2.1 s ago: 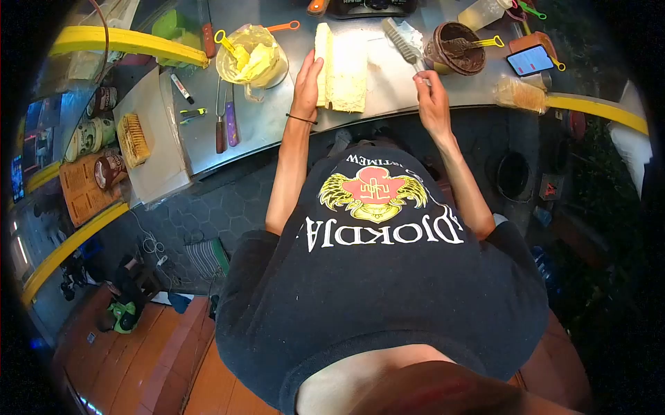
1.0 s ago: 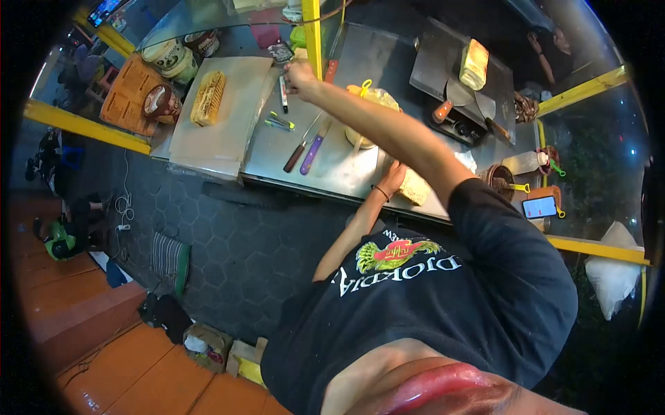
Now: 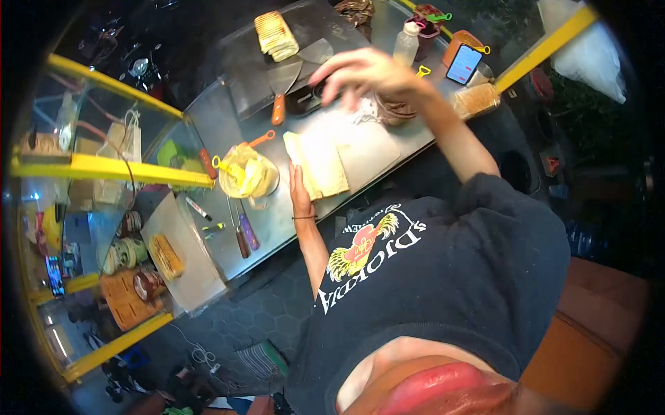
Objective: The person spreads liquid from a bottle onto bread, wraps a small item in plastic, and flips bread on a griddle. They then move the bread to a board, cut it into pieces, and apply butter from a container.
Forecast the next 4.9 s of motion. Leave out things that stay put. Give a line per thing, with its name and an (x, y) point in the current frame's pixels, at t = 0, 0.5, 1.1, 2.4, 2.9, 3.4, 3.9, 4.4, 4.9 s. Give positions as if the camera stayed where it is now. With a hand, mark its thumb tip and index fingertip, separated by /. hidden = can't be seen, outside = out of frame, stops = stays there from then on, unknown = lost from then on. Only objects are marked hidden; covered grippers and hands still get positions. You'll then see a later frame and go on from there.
untoasted white bread loaf: (317, 166) (317, 160) (321, 158) (311, 164) (311, 166) (314, 165) (314, 163) (313, 164) (327, 148)
plastic squeeze bottle of condensed milk: (406, 45) (404, 45) (412, 37) (334, 156) (346, 154) (332, 141) (334, 169) (362, 167) (436, 108)
left hand: (297, 165)/(297, 154) (296, 161)/(293, 154) (303, 157)/(295, 147) (294, 159)/(294, 144) (293, 160)/(294, 144) (295, 159)/(298, 145) (295, 158)/(295, 144) (294, 161)/(296, 147) (346, 154)/(325, 137)
right hand: (335, 76)/(320, 82) (397, 50)/(407, 40) (415, 46)/(399, 36) (350, 159)/(342, 133) (364, 154)/(359, 130) (351, 145)/(351, 120) (353, 163)/(349, 140) (364, 172)/(365, 150) (433, 119)/(416, 107)

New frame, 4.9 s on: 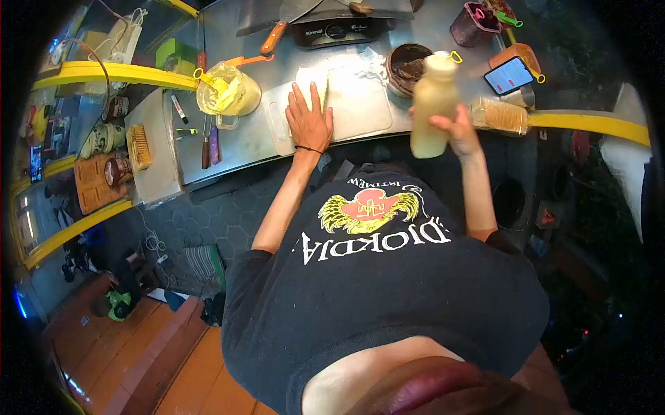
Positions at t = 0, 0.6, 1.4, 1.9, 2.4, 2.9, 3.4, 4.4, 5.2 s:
plastic squeeze bottle of condensed milk: (434, 106) (470, 49) (457, 48) (457, 48) (457, 48) (457, 48) (457, 48) (457, 48) hidden
clear plastic bag of yellow filling: hidden hidden hidden hidden hidden hidden (48, 141) (280, 113) (363, 108)
left hand: (330, 107)/(313, 82) (317, 94)/(301, 81) (307, 96)/(301, 88) (285, 88)/(291, 77) (118, 126)/(136, 123) unknown
right hand: (432, 115)/(422, 92) (450, 44)/(458, 38) (331, 102)/(326, 110) (295, 106)/(303, 85) (336, 109)/(315, 82) (319, 119)/(315, 103) (216, 147)/(215, 144) (311, 144)/(299, 121) (376, 101)/(375, 110)

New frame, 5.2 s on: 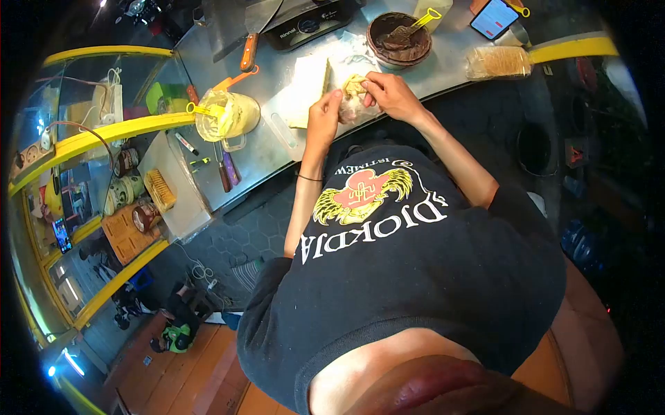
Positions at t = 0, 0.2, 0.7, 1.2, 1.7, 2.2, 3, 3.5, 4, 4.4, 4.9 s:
clear plastic bag of yellow filling: (354, 91) (355, 86) (360, 100) (361, 102) (361, 105) (358, 105) (359, 105) (357, 105) (354, 105) (352, 106) (348, 111)
left hand: (338, 90)/(346, 91) (349, 95)/(353, 93) (364, 110)/(365, 115) (361, 108)/(362, 116) (362, 110)/(373, 116) (356, 110)/(365, 114) (359, 111)/(366, 118) (361, 114)/(359, 115) (356, 109)/(355, 124) (356, 106)/(365, 113) (351, 107)/(365, 108)
right hand: (364, 81)/(367, 90) (357, 79)/(364, 80) (370, 112)/(376, 112) (371, 108)/(375, 111) (365, 108)/(366, 116) (362, 114)/(369, 128) (362, 107)/(364, 119) (358, 111)/(360, 125) (360, 106)/(363, 110) (361, 114)/(362, 114) (358, 116)/(361, 120)

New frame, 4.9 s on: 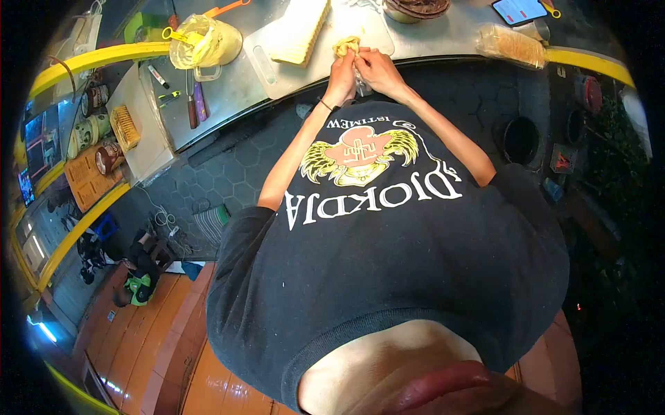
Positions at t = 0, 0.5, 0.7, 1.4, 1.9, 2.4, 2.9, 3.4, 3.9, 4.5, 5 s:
clear plastic bag of yellow filling: (348, 50) (358, 49) (355, 49) (351, 50) (350, 45) (347, 50) (336, 46) (344, 47) (330, 53) (342, 53) (354, 54)
left hand: (353, 46)/(368, 51) (358, 40)/(382, 43) (359, 45)/(378, 44) (363, 51)/(376, 44) (358, 44)/(372, 49) (364, 45)/(389, 45) (342, 42)/(364, 55) (354, 37)/(380, 42) (338, 45)/(342, 47) (348, 45)/(371, 49) (350, 47)/(368, 50)
right hand: (358, 57)/(360, 63) (363, 47)/(357, 56) (370, 50)/(356, 60) (365, 44)/(362, 55) (360, 45)/(351, 55) (367, 40)/(373, 56) (352, 52)/(352, 71) (364, 40)/(372, 56) (350, 58)/(358, 76) (358, 47)/(358, 63) (358, 49)/(364, 67)

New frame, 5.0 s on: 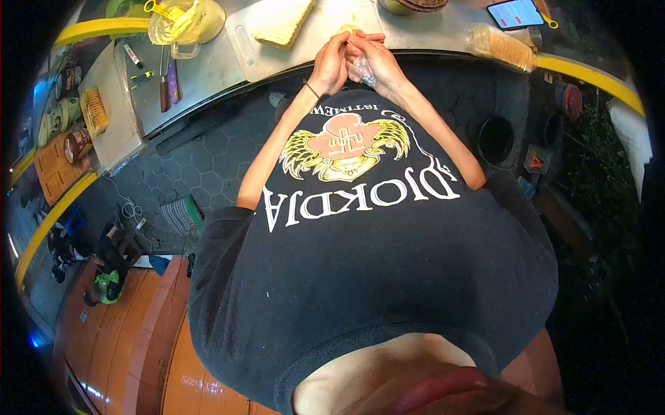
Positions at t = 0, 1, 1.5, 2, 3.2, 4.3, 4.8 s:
clear plastic bag of yellow filling: (351, 36) (340, 33) (336, 31) (344, 21) (358, 36) stops
left hand: (345, 30)/(363, 35) (339, 14)/(344, 30) (336, 18)/(329, 39) (345, 14)/(344, 11) unknown
right hand: (355, 32)/(358, 52) (370, 22)/(356, 7) (355, 23)/(343, 26) (361, 9)/(362, 16) unknown

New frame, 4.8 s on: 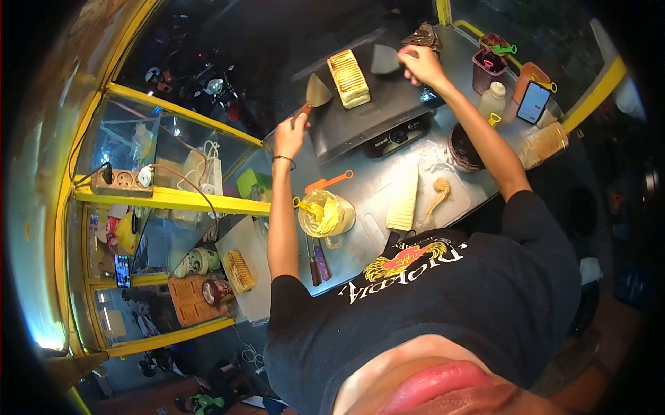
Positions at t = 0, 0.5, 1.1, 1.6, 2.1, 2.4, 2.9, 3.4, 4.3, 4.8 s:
untoasted white bread loaf: (402, 197) (402, 197) (402, 197) (402, 197) (402, 197) (402, 197) (402, 197) (404, 192) (384, 217) (383, 211)
clear plastic bag of yellow filling: (439, 196) (439, 196) (439, 196) (439, 196) (439, 196) (439, 196) (439, 196) (449, 186) (449, 192) (437, 188)
toasted bread loaf: (348, 79) (336, 81) (358, 62) (399, 58) (388, 66) (350, 72) (349, 70) (349, 70) hidden hidden
metal spatula with orange wooden handle: (313, 100) (321, 97) (342, 78) (386, 75) (395, 89) (356, 94) (349, 142) stops
metal spatula with dark handle: (392, 60) (357, 72) (385, 57) (431, 50) (414, 63) (381, 61) (416, 83) (411, 86) hidden hidden
left hand: (304, 111)/(307, 122) (323, 104)/(318, 113) (344, 81)/(347, 93) (390, 82)/(384, 95) (410, 95)/(399, 111) (367, 92)/(361, 108) (343, 162)/(363, 161) (400, 193)/(383, 184) (409, 238)/(413, 232) (429, 203)/(431, 202)
right hand: (400, 53)/(397, 54) (364, 75)/(364, 68) (383, 44)/(384, 49) (431, 47)/(434, 49) (417, 76)/(414, 67) (386, 67)/(379, 58) (426, 75)/(422, 76) (442, 211)/(441, 210) (445, 198)/(438, 205) (436, 188)/(439, 202)

